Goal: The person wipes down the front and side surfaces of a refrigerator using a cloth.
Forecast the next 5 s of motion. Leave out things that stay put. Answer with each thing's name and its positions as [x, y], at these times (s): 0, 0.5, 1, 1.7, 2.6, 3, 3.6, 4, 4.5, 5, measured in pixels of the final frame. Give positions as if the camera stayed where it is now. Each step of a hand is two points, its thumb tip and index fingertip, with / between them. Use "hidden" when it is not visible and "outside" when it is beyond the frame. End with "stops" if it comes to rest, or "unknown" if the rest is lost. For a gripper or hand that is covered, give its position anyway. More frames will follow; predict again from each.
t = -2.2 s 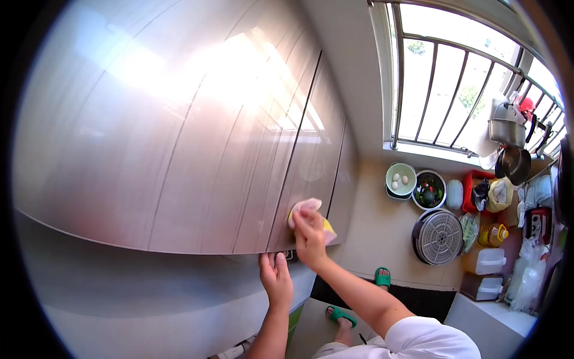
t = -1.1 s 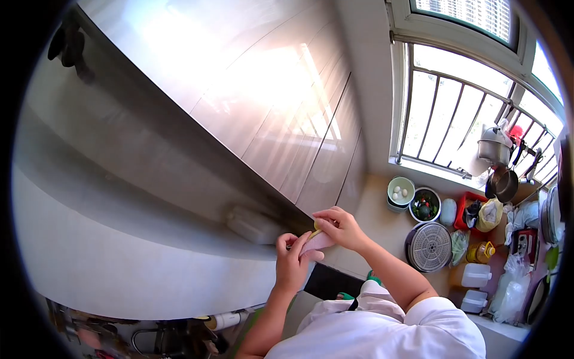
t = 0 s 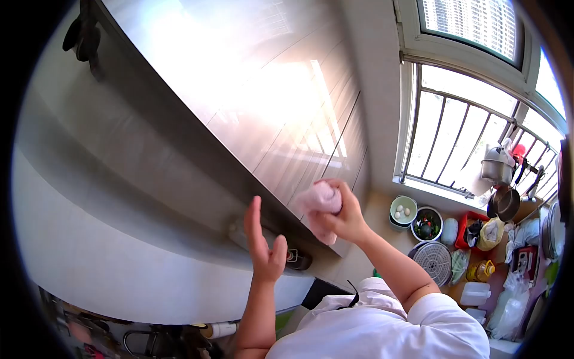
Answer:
pink cleaning cloth: [319, 205] [287, 178] [283, 175] [292, 119] [296, 112] [294, 92] [274, 136] [277, 125] [283, 153] [279, 140]
left hand: [281, 233]/[271, 202] [265, 187]/[241, 168] [266, 187]/[241, 170] [268, 188]/[241, 172] [268, 189]/[240, 175] stops
right hand: [315, 211]/[324, 185] [290, 181]/[281, 167] [284, 180]/[280, 165] [295, 126]/[292, 109] [297, 121]/[294, 105] [295, 100]/[293, 84] [275, 144]/[269, 124] [281, 132]/[273, 114] [283, 159]/[276, 145] [281, 149]/[274, 132]

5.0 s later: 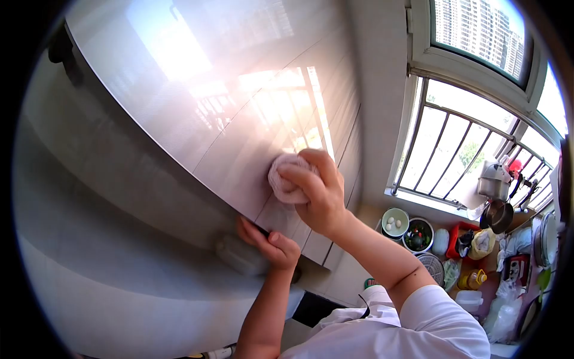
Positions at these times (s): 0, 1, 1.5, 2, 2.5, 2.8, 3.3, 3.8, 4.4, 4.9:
pink cleaning cloth: [288, 178] [330, 131] [323, 148] [322, 157] [319, 108] [307, 131] [315, 130] [241, 151] hidden [294, 253]
left hand: [272, 235]/[240, 215] [271, 235]/[240, 216] [269, 237]/[239, 219] [270, 236]/[237, 220] [272, 238]/[237, 219] [271, 238]/[239, 219] [272, 235]/[241, 216] [274, 233]/[240, 215] [271, 236]/[246, 211] [275, 270]/[264, 243]
right hand: [289, 186]/[284, 170] [332, 130]/[332, 118] [322, 153]/[323, 139] [324, 162]/[321, 146] [320, 108]/[319, 92] [308, 131]/[308, 113] [317, 122]/[318, 108] [245, 162]/[228, 134] unknown

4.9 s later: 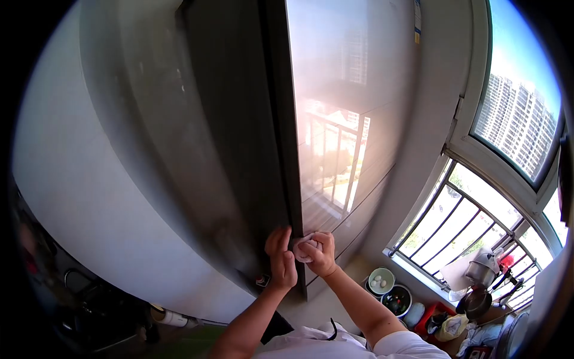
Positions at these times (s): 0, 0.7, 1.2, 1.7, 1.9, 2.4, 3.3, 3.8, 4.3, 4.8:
pink cleaning cloth: [305, 250] [327, 206] [329, 205] [349, 178] [319, 202] [352, 172] [343, 162] [321, 222] [327, 229] [327, 227]
left hand: [289, 253]/[288, 230] [288, 286]/[291, 274] [304, 203]/[290, 180] [306, 209]/[290, 186] [303, 210]/[288, 186] [301, 213]/[291, 187] [302, 212]/[287, 188] [293, 230]/[288, 187] [295, 222]/[280, 188] [297, 215]/[279, 184]
right hand: [299, 252]/[303, 248] [324, 195]/[334, 188] [324, 194]/[337, 187] [344, 173]/[354, 164] [314, 201]/[323, 188] [351, 165]/[362, 156] [340, 154]/[352, 143] [312, 219]/[323, 210] [320, 226]/[332, 219] [320, 224]/[333, 218]

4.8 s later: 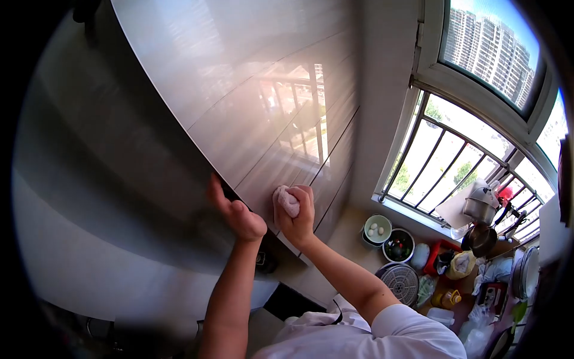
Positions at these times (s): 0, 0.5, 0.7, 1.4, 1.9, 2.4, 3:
pink cleaning cloth: [286, 202] [286, 229] [301, 197] [267, 225] [276, 199] [285, 233] outside
left hand: [236, 204]/[209, 173] [238, 233]/[238, 200] [253, 247]/[252, 214] [251, 284]/[248, 270] [245, 307]/[241, 296] [273, 321]/[268, 310] outside
right hand: [278, 199]/[289, 189] [279, 228]/[286, 217] [298, 186]/[306, 178] [264, 222]/[273, 205] [270, 186]/[282, 173] [279, 231]/[286, 218] outside

